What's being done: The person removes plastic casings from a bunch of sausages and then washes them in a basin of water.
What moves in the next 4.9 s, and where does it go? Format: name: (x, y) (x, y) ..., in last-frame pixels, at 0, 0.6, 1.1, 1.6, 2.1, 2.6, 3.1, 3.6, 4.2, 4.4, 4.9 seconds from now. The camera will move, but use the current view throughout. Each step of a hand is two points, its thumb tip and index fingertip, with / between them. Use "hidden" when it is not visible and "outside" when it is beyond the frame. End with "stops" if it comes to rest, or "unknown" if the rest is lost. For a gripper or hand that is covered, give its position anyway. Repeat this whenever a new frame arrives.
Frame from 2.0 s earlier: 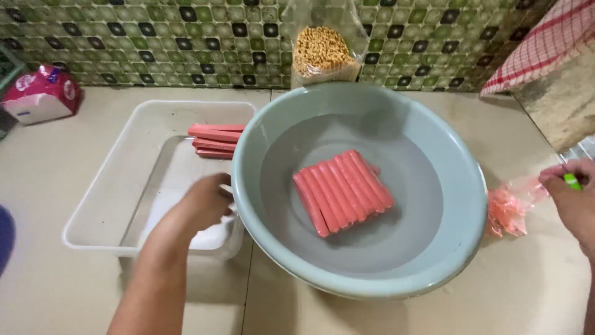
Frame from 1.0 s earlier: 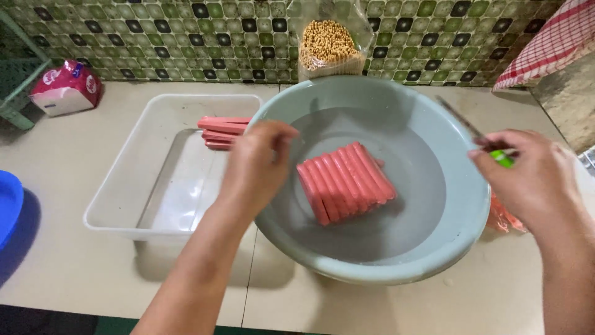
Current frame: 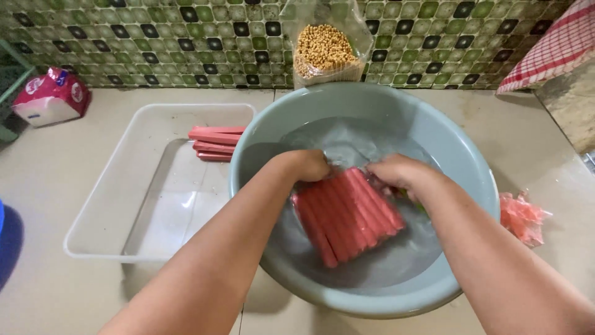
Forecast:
block of pink sausages: (348, 215) (346, 217) (338, 208) (343, 210) (352, 204) (362, 203) (366, 206) (364, 202) (364, 186) (363, 181) (341, 170)
green-handled knife: (394, 190) (384, 183) (380, 161) hidden hidden hidden hidden hidden hidden hidden (401, 208)
left hand: (331, 172)/(321, 169) (367, 187)/(341, 176) (357, 167)/(321, 163) (362, 191)/(341, 173) (369, 192)/(338, 182) (389, 195)/(352, 183) (381, 174)/(352, 184) (375, 191)/(344, 181) (339, 141)/(331, 156) (341, 142)/(330, 151) (313, 126)/(311, 148)
right hand: (368, 170)/(372, 185) (355, 163)/(364, 181) (371, 167)/(379, 172) (344, 159)/(345, 165) (349, 142)/(358, 164) (373, 145)/(378, 166) (386, 151)/(377, 169) (385, 157)/(379, 169) (397, 139)/(388, 153) (397, 130)/(384, 148) (371, 132)/(371, 153)

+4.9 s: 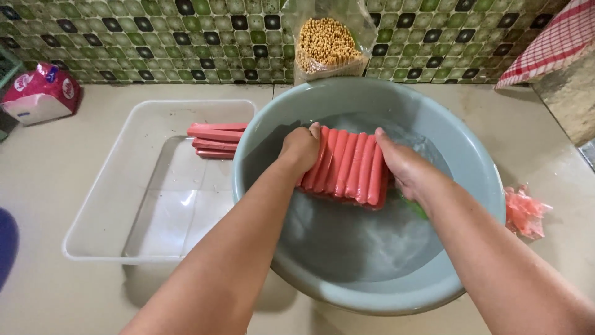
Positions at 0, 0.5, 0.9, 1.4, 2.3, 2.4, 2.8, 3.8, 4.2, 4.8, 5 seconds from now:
block of pink sausages: (344, 167) (352, 164) (353, 163) (363, 159) (359, 171) (360, 171) (360, 168) (343, 169) (342, 176) (340, 178) (338, 179)
left hand: (316, 122)/(313, 144) (322, 129)/(319, 150) (337, 131)/(314, 146) (329, 141)/(324, 137) (359, 174)/(325, 161) (356, 172)/(325, 158) (338, 149)/(322, 143) (320, 122)/(306, 149) (310, 121)/(305, 151) (325, 120)/(310, 148) (315, 120)/(309, 148)
right hand: (375, 127)/(374, 149) (369, 121)/(367, 153) (375, 121)/(373, 158) (383, 117)/(382, 151) (369, 129)/(380, 154) (369, 129)/(381, 156) (383, 127)/(386, 149) (358, 121)/(368, 148) (370, 120)/(377, 148) (349, 124)/(363, 151) (365, 128)/(372, 151)

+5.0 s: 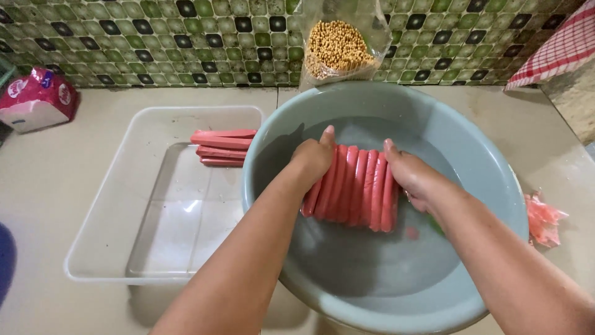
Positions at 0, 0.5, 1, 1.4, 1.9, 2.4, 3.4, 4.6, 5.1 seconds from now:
block of pink sausages: (351, 187) (357, 174) (356, 178) (358, 175) (360, 173) (362, 179) (376, 186) stops
left hand: (326, 127)/(318, 154) (317, 124)/(326, 147) (309, 132)/(313, 133) (310, 131)/(310, 135) (311, 127)/(315, 130) (325, 123)/(318, 144) (387, 173)/(341, 156) (376, 178)/(333, 157) (379, 177)/(337, 153)
right hand: (380, 136)/(385, 158) (399, 122)/(391, 136) (401, 133)/(393, 132) (378, 121)/(375, 153) (394, 127)/(383, 156) (407, 120)/(381, 147) (432, 132)/(409, 148) (399, 145)/(401, 151) (403, 141)/(404, 152)

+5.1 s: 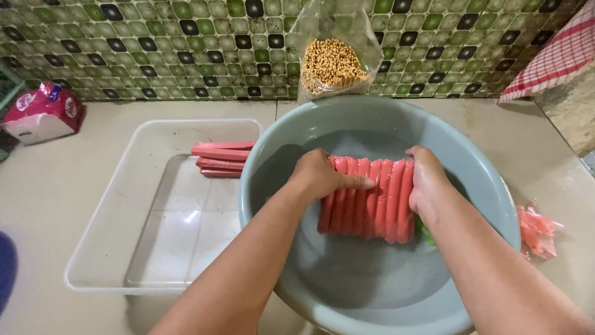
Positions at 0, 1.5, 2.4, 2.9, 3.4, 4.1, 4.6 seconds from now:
block of pink sausages: (367, 198) (347, 187) (353, 177) (357, 185) (351, 184) (363, 191) (359, 192)
left hand: (372, 189)/(332, 165) (332, 141)/(317, 161) (313, 133)/(318, 157) (324, 163)/(316, 174) (323, 170)/(307, 161) (351, 223)/(339, 156) (350, 227)/(340, 160)
right hand: (397, 153)/(398, 164) (371, 145)/(374, 162) (374, 133)/(369, 158) (375, 145)/(378, 157) (377, 231)/(377, 155) (377, 237)/(352, 154) (368, 226)/(346, 161)

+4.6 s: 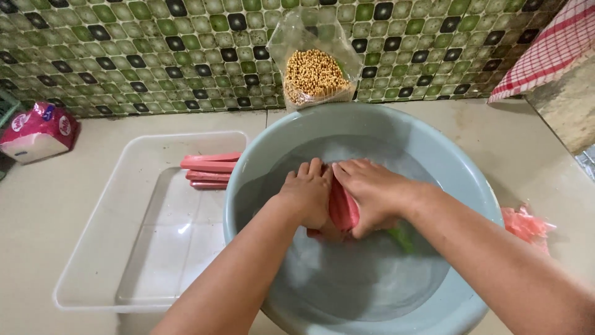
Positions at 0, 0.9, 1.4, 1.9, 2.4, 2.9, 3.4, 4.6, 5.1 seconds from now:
left hand: (337, 240)/(327, 171) (333, 240)/(327, 173) (327, 220)/(329, 173) (341, 245)/(320, 174) (311, 187)/(305, 182) (302, 183)/(297, 178) (312, 199)/(306, 186) (315, 194)/(310, 184) (316, 198)/(301, 181)
right hand: (355, 237)/(333, 172) (355, 242)/(323, 157) (355, 240)/(321, 164) (357, 239)/(321, 160) (360, 244)/(329, 175) stops

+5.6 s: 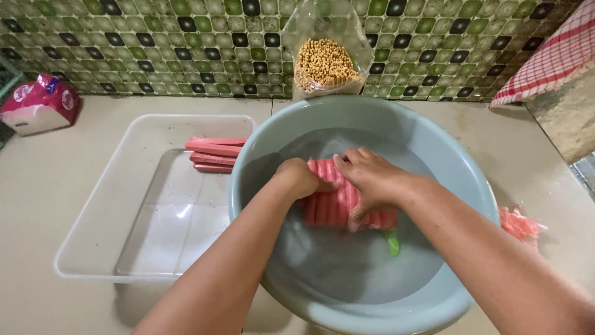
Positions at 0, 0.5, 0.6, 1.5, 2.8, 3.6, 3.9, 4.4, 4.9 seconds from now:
block of pink sausages: (349, 195) (347, 192) (347, 192) (344, 188) (334, 192) (335, 201) (340, 199) stops
green-handled knife: (391, 237) (391, 237) (391, 237) (391, 237) (377, 199) (406, 168) (368, 168) (353, 171) (363, 177)
single pink sausage: hidden hidden hidden hidden (293, 153) (293, 157) (299, 155) (312, 151) (312, 148)
left hand: (325, 197)/(309, 181) (336, 186)/(309, 182) (331, 177)/(312, 182) (321, 164)/(304, 172) (322, 190)/(282, 162) (319, 184)/(285, 171) (317, 151)/(305, 170) (328, 158)/(320, 145) (323, 152)/(317, 139)
right hand: (351, 233)/(335, 162) (352, 234)/(335, 165) (353, 233)/(336, 166) (347, 227)/(331, 159) (381, 214)/(376, 190) (438, 184)/(432, 176) (380, 182)/(373, 162) (373, 189)/(358, 170) (378, 187)/(365, 169)

